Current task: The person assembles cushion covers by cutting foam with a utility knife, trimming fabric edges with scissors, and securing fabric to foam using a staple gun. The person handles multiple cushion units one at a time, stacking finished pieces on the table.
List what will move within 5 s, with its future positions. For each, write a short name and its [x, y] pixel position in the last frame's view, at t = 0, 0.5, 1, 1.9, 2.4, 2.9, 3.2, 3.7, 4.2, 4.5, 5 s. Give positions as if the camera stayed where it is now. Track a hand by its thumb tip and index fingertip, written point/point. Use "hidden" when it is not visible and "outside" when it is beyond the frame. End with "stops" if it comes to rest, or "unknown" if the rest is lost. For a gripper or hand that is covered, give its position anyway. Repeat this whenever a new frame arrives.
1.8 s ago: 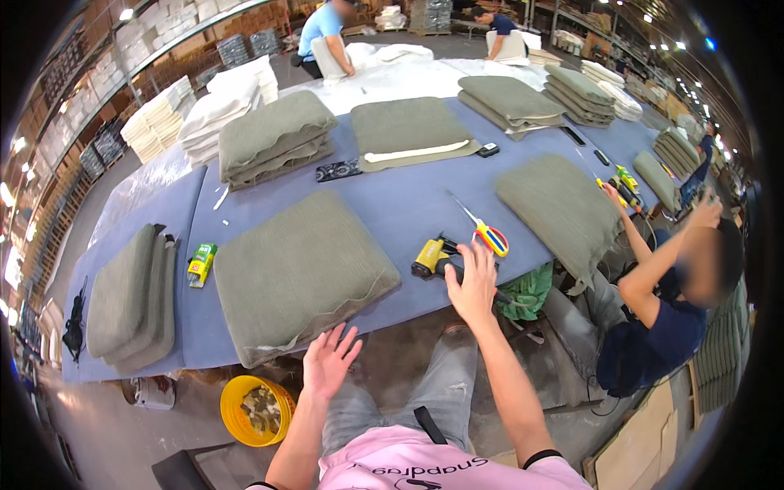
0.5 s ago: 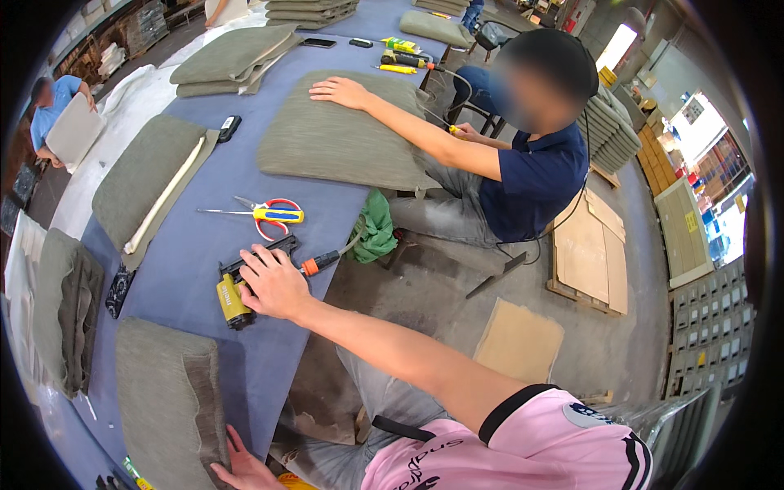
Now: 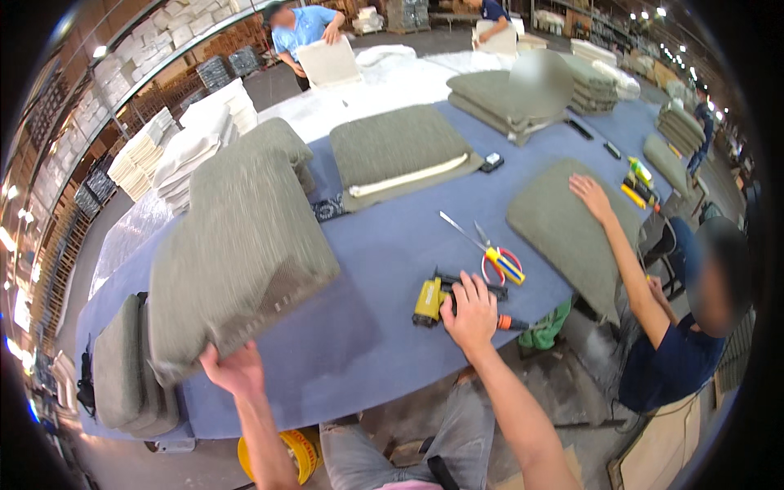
olive-green fabric-covered cushion: [239, 263] [249, 149] [242, 154] stops
left hand: [207, 346]/[204, 318] [238, 183]/[245, 182] [271, 222]/[268, 210] [300, 266]/[295, 252] unknown

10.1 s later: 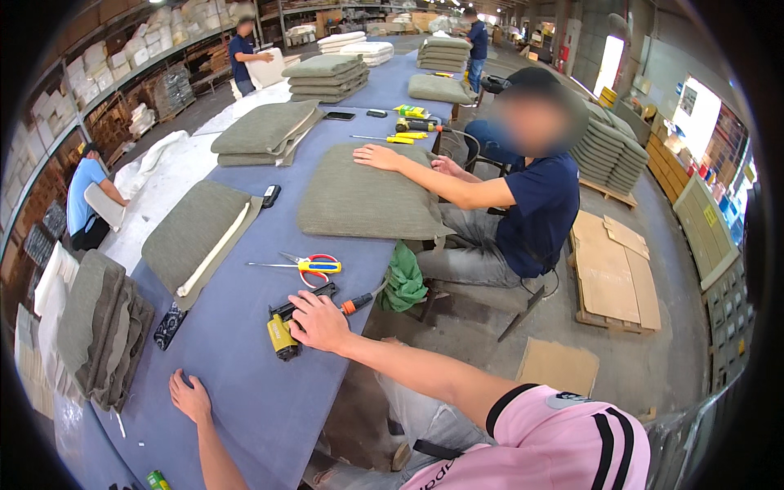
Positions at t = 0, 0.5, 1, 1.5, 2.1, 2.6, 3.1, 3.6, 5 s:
left hand: [190, 376]/[178, 369] [195, 372]/[181, 365] [118, 401]/[108, 407] [74, 373]/[92, 377] [79, 375]/[99, 388] [69, 368]/[84, 374] [76, 365]/[94, 384] [79, 378]/[97, 378] [313, 458]/[318, 451]
right hand: [294, 323]/[301, 316] [306, 314]/[304, 305] [147, 269]/[150, 260] [115, 250]/[136, 249] [108, 261]/[126, 269] [104, 259]/[118, 269] [108, 258]/[126, 265] [125, 251]/[138, 273] [322, 414]/[341, 429]

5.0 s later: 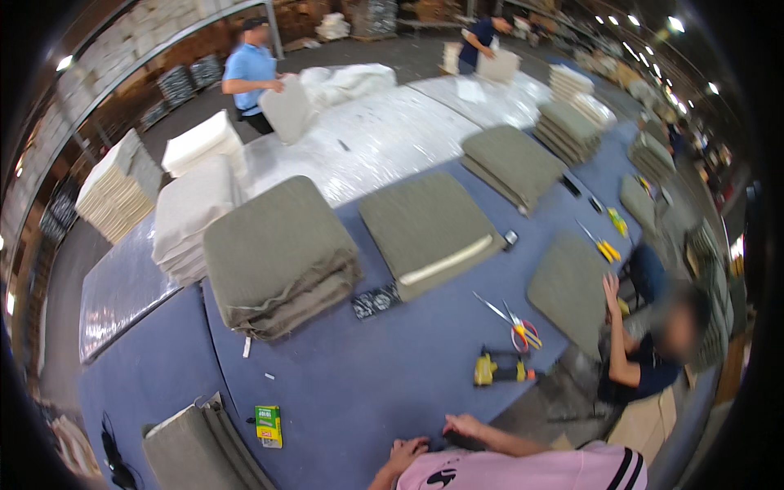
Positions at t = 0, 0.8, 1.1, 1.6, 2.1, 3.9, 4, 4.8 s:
left hand: [426, 448]/[427, 443] [464, 485]/[467, 475] [479, 465]/[468, 467] [482, 474]/[481, 472] [461, 445]/[462, 440] [465, 464]/[461, 458] [469, 464]/[464, 458] [473, 380]/[472, 359]
right hand: [443, 418]/[444, 432] [502, 440]/[495, 443] [503, 429]/[504, 430] [493, 423]/[503, 405] [502, 410]/[509, 395] [491, 422]/[505, 402] [492, 422]/[506, 402] [505, 404]/[519, 387]

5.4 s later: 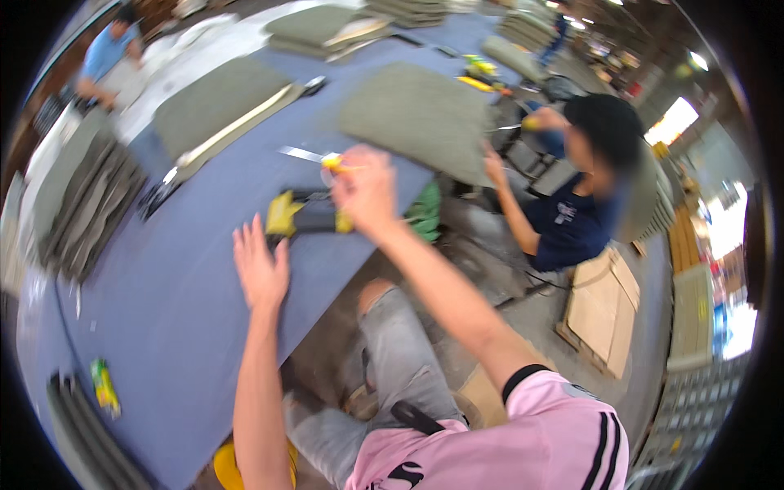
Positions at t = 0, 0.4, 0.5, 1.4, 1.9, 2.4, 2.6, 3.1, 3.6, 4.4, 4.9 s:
long screwdriver with yellow and blue handle: [331, 162] [384, 131] [461, 139] [437, 350] [386, 371] [414, 370] [412, 366] [412, 368] [412, 373] [409, 369] [371, 364]
left hand: [281, 242]/[259, 219] [263, 238]/[250, 222] [219, 255]/[205, 239] [206, 260]/[188, 245] stops
right hand: [337, 184]/[343, 166] [409, 161]/[411, 152] [453, 180]/[454, 152] [420, 344]/[407, 332] [392, 401]/[395, 386] [431, 388]/[424, 364] [431, 385]/[422, 362] [429, 381]/[421, 361] [427, 378]/[417, 372] [431, 384]/[422, 356] [416, 385]/[421, 353]

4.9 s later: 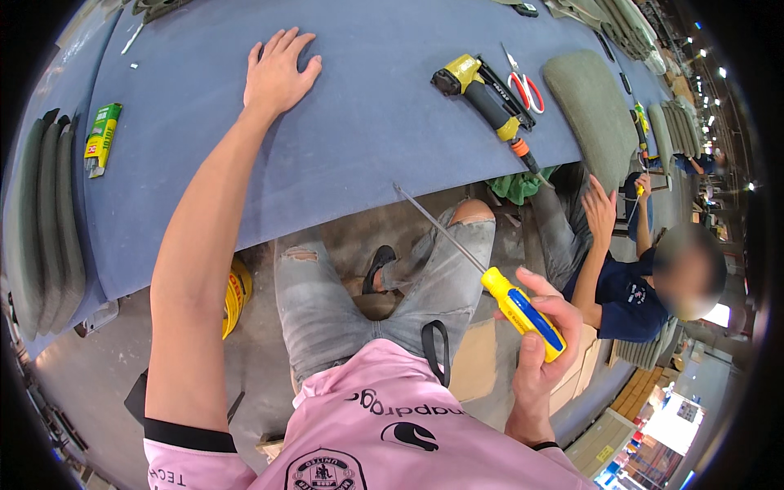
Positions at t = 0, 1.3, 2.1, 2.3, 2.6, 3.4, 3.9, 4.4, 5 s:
long screwdriver with yellow and blue handle: [492, 279] [459, 295] [428, 283] [439, 279] [446, 259] [444, 258] [444, 258] [444, 257] [451, 264]
left hand: [315, 59]/[308, 35] [311, 61]/[305, 37] [317, 60]/[315, 37] [283, 69]/[283, 47] [338, 202]/[362, 170] [342, 204]/[369, 178] [346, 186]/[373, 177] [352, 184]/[378, 178] [357, 185]/[384, 179]
right hand: [531, 330]/[537, 299] [482, 326]/[468, 317] [447, 322]/[441, 310] [452, 308]/[453, 294] [449, 292]/[452, 285] stops

